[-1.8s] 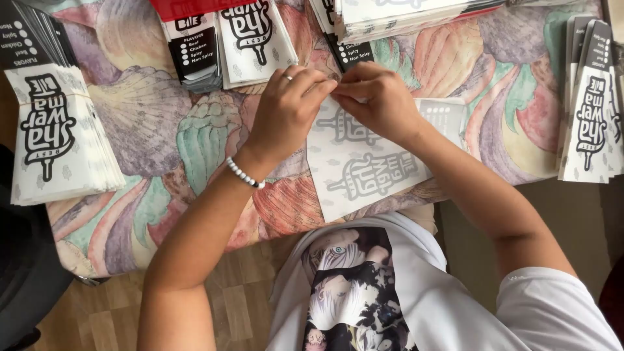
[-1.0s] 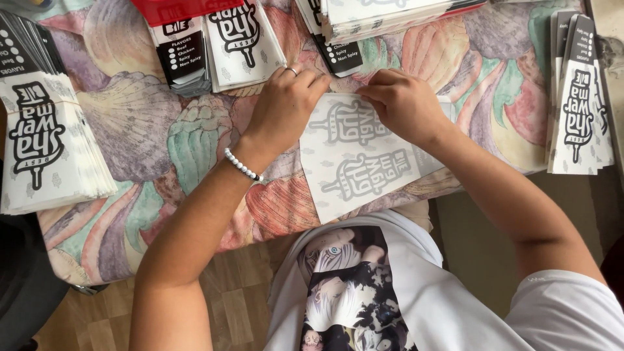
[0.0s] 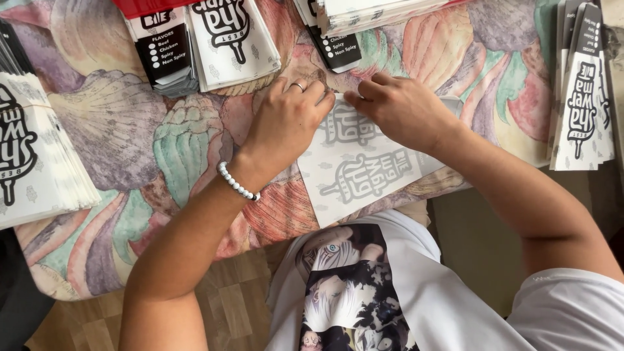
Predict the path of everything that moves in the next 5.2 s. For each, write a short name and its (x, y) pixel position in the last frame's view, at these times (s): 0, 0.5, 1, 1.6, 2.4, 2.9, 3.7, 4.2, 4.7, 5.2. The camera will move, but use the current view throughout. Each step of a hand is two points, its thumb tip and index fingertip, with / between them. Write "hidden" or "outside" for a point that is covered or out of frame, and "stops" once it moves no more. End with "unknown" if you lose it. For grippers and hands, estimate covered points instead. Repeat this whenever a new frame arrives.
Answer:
left hand: (320, 101)/(332, 98) (328, 111)/(340, 97) (334, 110)/(355, 94) (338, 112)/(365, 99) (340, 112)/(356, 99) (346, 118)/(360, 99) (343, 121)/(390, 95) (341, 120)/(389, 93) (340, 112)/(356, 102) (373, 126)/(379, 85)
right hand: (362, 104)/(358, 101) (447, 91)/(419, 96) (439, 104)/(421, 99) (435, 108)/(406, 99) (430, 101)/(426, 104) (444, 108)/(449, 116) (441, 112)/(419, 95) (479, 102)/(465, 92) (437, 111)/(431, 110) (468, 113)/(461, 93)

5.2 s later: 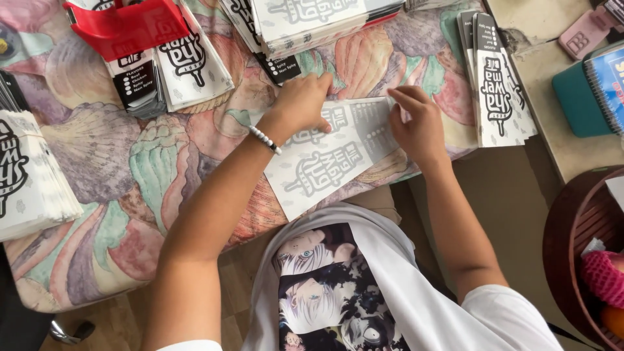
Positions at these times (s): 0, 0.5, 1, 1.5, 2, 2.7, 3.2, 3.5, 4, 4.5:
printed shawarma paper wrapper: (327, 151) (347, 76) (323, 68) (372, 118) (344, 112) (356, 111) (358, 118) (353, 117) stops
left hand: (328, 132)/(327, 96) (314, 95)/(312, 86) (297, 97)/(299, 85) (245, 88)/(254, 56) (275, 112)/(274, 103) (284, 133)/(290, 132) (291, 151)/(295, 157) (291, 151)/(291, 156) (296, 153)/(297, 154) (299, 154)/(301, 153)
right hand: (398, 107)/(388, 91) (420, 126)/(436, 58) (372, 92)/(372, 77) (382, 72)/(379, 74) (341, 70)/(341, 73) (324, 160)/(320, 152) (328, 154)/(326, 152) (333, 148)/(329, 145) (349, 144)/(345, 143) (355, 143)/(353, 142)

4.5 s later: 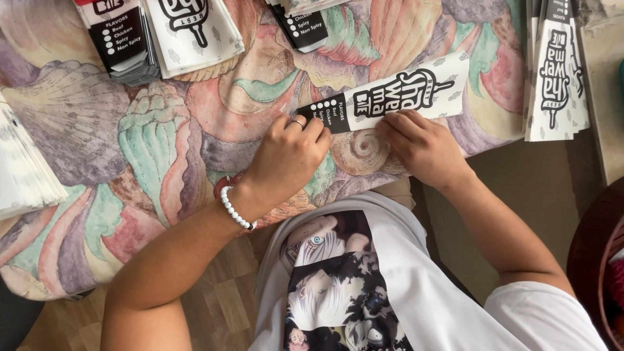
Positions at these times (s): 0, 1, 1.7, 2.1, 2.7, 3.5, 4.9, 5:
left hand: (320, 138)/(322, 136) (315, 133)/(328, 118) (317, 138)/(336, 123) (324, 137)/(336, 134) (320, 133)/(331, 133) (319, 133)/(328, 132) (324, 137)/(350, 124) (324, 137)/(347, 126)
right hand: (386, 129)/(383, 127) (371, 128)/(370, 126) (392, 128)/(387, 126) (402, 126)/(395, 123) (416, 123)/(408, 121) (425, 123)/(419, 122) (405, 115)/(389, 114) (406, 120)/(395, 118)

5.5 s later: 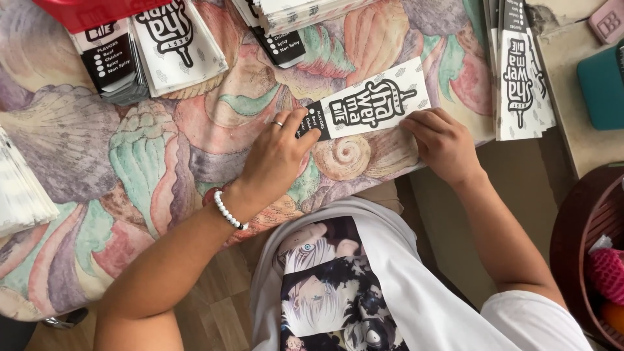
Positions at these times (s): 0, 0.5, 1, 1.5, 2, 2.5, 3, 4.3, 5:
printed shawarma paper wrapper: (363, 105) (362, 105) (359, 107) (359, 109) (366, 127) (368, 91) (507, 77) (536, 76) (536, 76)
printed shawarma paper wrapper: (307, 4) (307, 4) (307, 4) (307, 4) (307, 4) (307, 4) (307, 4) outside outside
left hand: (303, 139)/(315, 135) (304, 141)/(321, 140) (299, 142)/(315, 141) (302, 141)/(312, 113) (328, 107)/(320, 102) (318, 86)/(313, 89) (221, 36)/(226, 52) outside outside
right hand: (416, 123)/(406, 124) (397, 116)/(384, 111) (385, 86)/(380, 77) (353, 96)/(355, 75) (342, 107)/(354, 94) (479, 78)/(496, 49) (547, 43)/(542, 49) outside outside

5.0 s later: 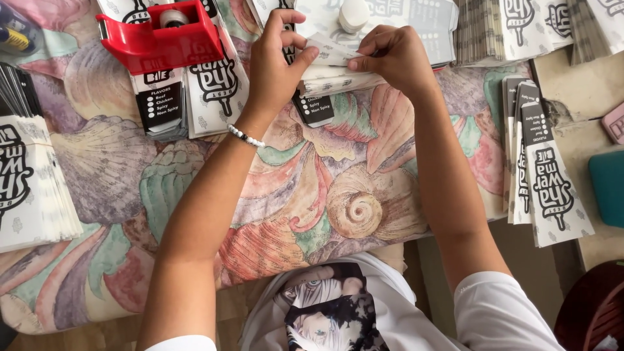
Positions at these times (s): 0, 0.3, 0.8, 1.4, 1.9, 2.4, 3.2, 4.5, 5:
printed shawarma paper wrapper: (380, 21) (377, 22) (376, 26) (379, 27) (375, 30) (376, 24) outside (351, 102) (344, 131)
small white bottle: (354, 15) (354, 15) (354, 15) (354, 15) (354, 15) (354, 15) outside (378, 28) (378, 28)
left hand: (317, 47)/(301, 21) (320, 52)/(297, 19) (318, 49)/(305, 31) (324, 49)/(309, 31) (320, 51)/(309, 28) (305, 52)/(297, 19) (316, 21)/(312, 20) (286, 150)/(267, 146) (289, 145)/(293, 128)
right hand: (346, 67)/(358, 60) (347, 65)/(359, 60) (348, 59)/(358, 55) (344, 56)/(359, 56) (342, 58)/(357, 59) (347, 48)/(354, 57) outside (417, 106)/(424, 101) (420, 124)/(427, 114)

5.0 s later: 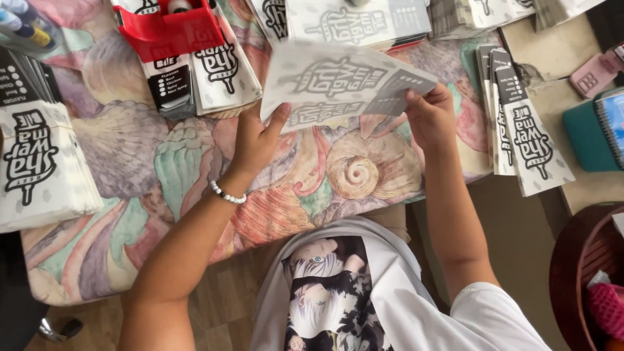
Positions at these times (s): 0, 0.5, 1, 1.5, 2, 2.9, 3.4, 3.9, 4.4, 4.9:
printed shawarma paper wrapper: (339, 86) (339, 92) (339, 94) (337, 93) (341, 97) (332, 96) (329, 93) (328, 93) (328, 91) (340, 130)
left hand: (292, 104)/(294, 91) (289, 106)/(296, 105) (292, 105)/(299, 102) (288, 101)/(295, 101) (290, 112)/(293, 98) (294, 112)/(293, 100) (289, 103)/(291, 101) (286, 110)/(286, 95) (288, 110)/(289, 96) (306, 171)/(306, 141)
right hand: (407, 90)/(412, 79) (386, 98)/(399, 74) (388, 97)/(405, 63) (382, 105)/(392, 92) (395, 105)/(401, 76) (392, 103)/(397, 87) (391, 100)/(398, 90) (401, 76)/(408, 56) (362, 56)/(361, 52) (367, 70)/(366, 77)

